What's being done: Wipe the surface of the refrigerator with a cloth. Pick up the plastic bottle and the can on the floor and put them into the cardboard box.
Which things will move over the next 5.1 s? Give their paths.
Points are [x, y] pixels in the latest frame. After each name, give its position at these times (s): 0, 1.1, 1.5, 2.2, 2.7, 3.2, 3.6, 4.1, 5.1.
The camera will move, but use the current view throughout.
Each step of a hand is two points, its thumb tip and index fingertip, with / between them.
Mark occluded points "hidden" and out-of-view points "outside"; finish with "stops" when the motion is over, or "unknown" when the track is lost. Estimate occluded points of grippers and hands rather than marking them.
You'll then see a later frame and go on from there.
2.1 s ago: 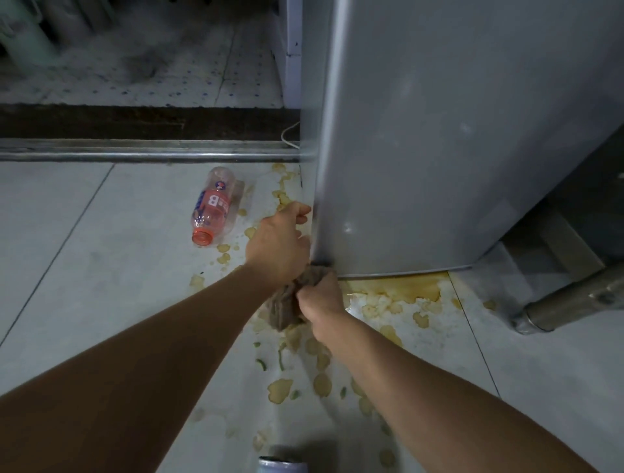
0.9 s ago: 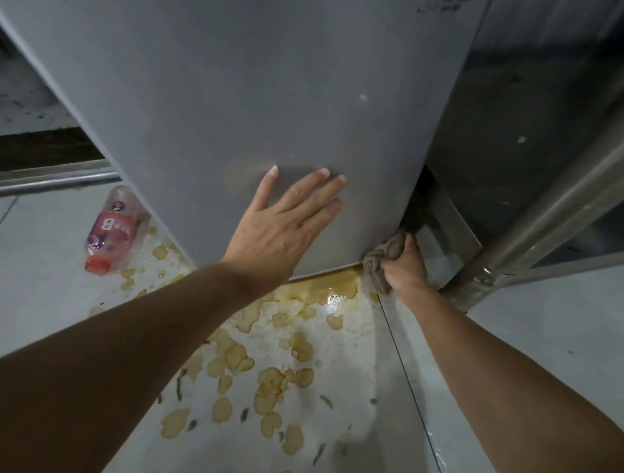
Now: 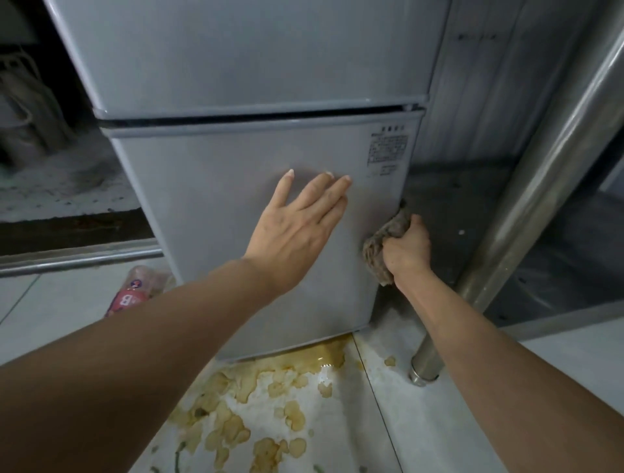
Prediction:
brown-gray cloth: [383, 249] [424, 96] outside outside outside outside outside stops
left hand: [312, 229]/[345, 185] [319, 69]/[371, 11] outside outside unknown
right hand: [390, 237]/[394, 223] [436, 45]/[441, 34] outside outside outside outside outside unknown

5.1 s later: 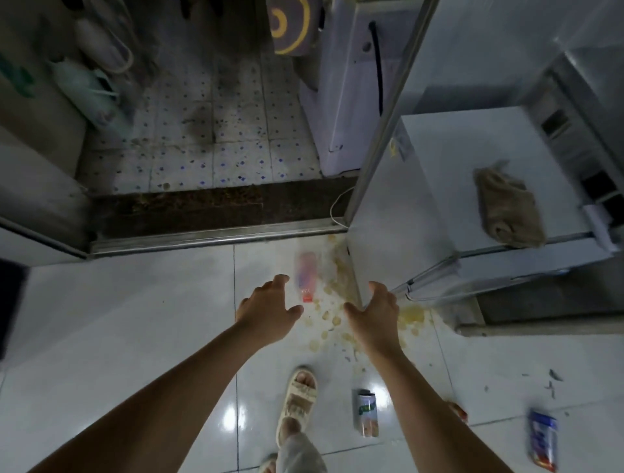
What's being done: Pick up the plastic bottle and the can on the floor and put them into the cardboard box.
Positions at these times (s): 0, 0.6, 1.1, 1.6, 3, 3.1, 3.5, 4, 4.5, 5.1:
clear plastic bottle with pink label: [307, 276] [307, 276] [307, 274] [301, 280] [354, 403] [354, 402] [349, 383] [353, 388] [432, 436] outside
white can with green label: [368, 413] [368, 413] [368, 413] [368, 413] [368, 413] [368, 413] [366, 407] [371, 417] outside outside
left hand: [303, 305]/[288, 273] [305, 278]/[293, 266] [316, 281]/[297, 268] [310, 285]/[294, 270] [354, 423]/[355, 382] [353, 421]/[356, 382] [348, 398]/[352, 366] [351, 403]/[358, 370] [429, 463]/[441, 415] outside
right hand: [347, 305]/[370, 282] [313, 289]/[333, 280] [316, 301]/[334, 294] [314, 306]/[332, 300] [365, 445]/[392, 448] [364, 440]/[389, 443] [359, 415]/[383, 415] [363, 419]/[379, 429] outside unknown

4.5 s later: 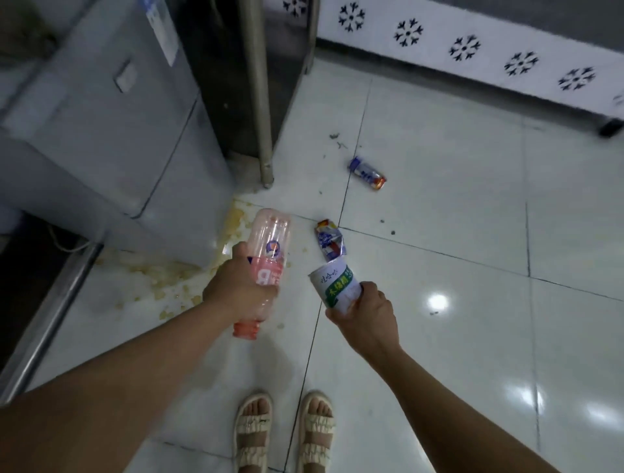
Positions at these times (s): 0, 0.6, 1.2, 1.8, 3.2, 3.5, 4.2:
clear plastic bottle with pink label: [263, 270] [602, 149] hidden hidden outside outside outside
white can with green label: [338, 289] outside hidden hidden outside outside outside
left hand: [280, 288]/[252, 250] outside/[587, 51] unknown
right hand: [326, 306]/[355, 288] outside unknown

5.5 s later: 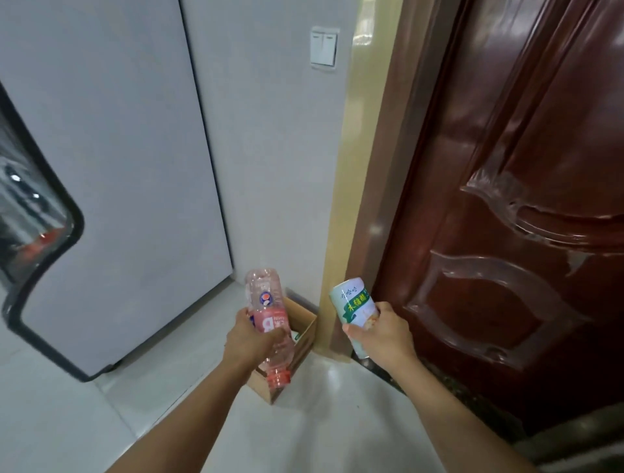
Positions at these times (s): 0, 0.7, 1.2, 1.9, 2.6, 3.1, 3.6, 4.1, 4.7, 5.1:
clear plastic bottle with pink label: [270, 325] [275, 281] [272, 300] [270, 344] [274, 351] [274, 350] [274, 350] [274, 350] hidden hidden
white can with green label: [356, 311] [307, 253] [291, 279] [282, 326] [286, 341] [286, 344] [286, 344] [286, 344] hidden hidden
left hand: [286, 331]/[259, 312] [287, 279]/[263, 280] [282, 294]/[262, 302] [275, 338]/[261, 348] [276, 348]/[262, 358] [270, 319]/[254, 328] [254, 276]/[233, 285] [252, 276]/[222, 294] [15, 461]/outside outside
right hand: [343, 324]/[368, 316] [303, 261]/[313, 255] [287, 285]/[296, 279] [279, 332]/[285, 323] [283, 344]/[287, 332] [280, 312]/[284, 307] [273, 269]/[275, 261] [267, 270]/[260, 252] [95, 380]/[99, 336] outside

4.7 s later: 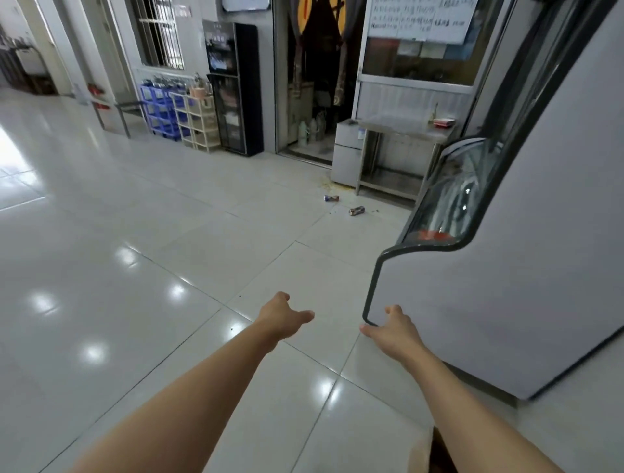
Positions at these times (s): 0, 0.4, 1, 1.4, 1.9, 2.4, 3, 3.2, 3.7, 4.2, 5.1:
left hand: [313, 311]/[286, 296] [246, 252]/[230, 247] [250, 175]/[240, 177] [263, 150]/[257, 152] [291, 135]/[286, 137] [305, 125]/[301, 127] [327, 124]/[324, 127] [335, 128]/[333, 131] [344, 139]/[342, 142] [350, 164]/[349, 166] [346, 201]/[346, 201]
right hand: [360, 324]/[387, 308] [282, 255]/[309, 245] [276, 176]/[293, 175] [283, 153]/[299, 154] [305, 138]/[319, 140] [317, 127]/[327, 131] [335, 127]/[344, 131] [342, 131]/[350, 135] [349, 142]/[355, 147] [352, 168]/[359, 173] [351, 208]/[358, 212]

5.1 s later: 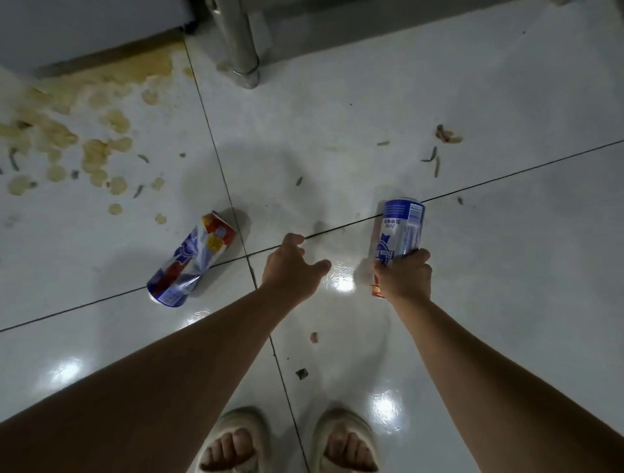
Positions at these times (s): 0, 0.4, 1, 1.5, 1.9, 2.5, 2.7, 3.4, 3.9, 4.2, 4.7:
tall blue beer can: [398, 244] [312, 247] [253, 244] [267, 232] hidden hidden hidden hidden hidden hidden hidden
left hand: [329, 260]/[303, 236] [241, 267]/[211, 235] [203, 292]/[170, 256] [180, 302]/[140, 263] unknown
right hand: [372, 259]/[414, 252] [288, 270]/[330, 249] [233, 273]/[271, 243] [233, 270]/[295, 229] unknown

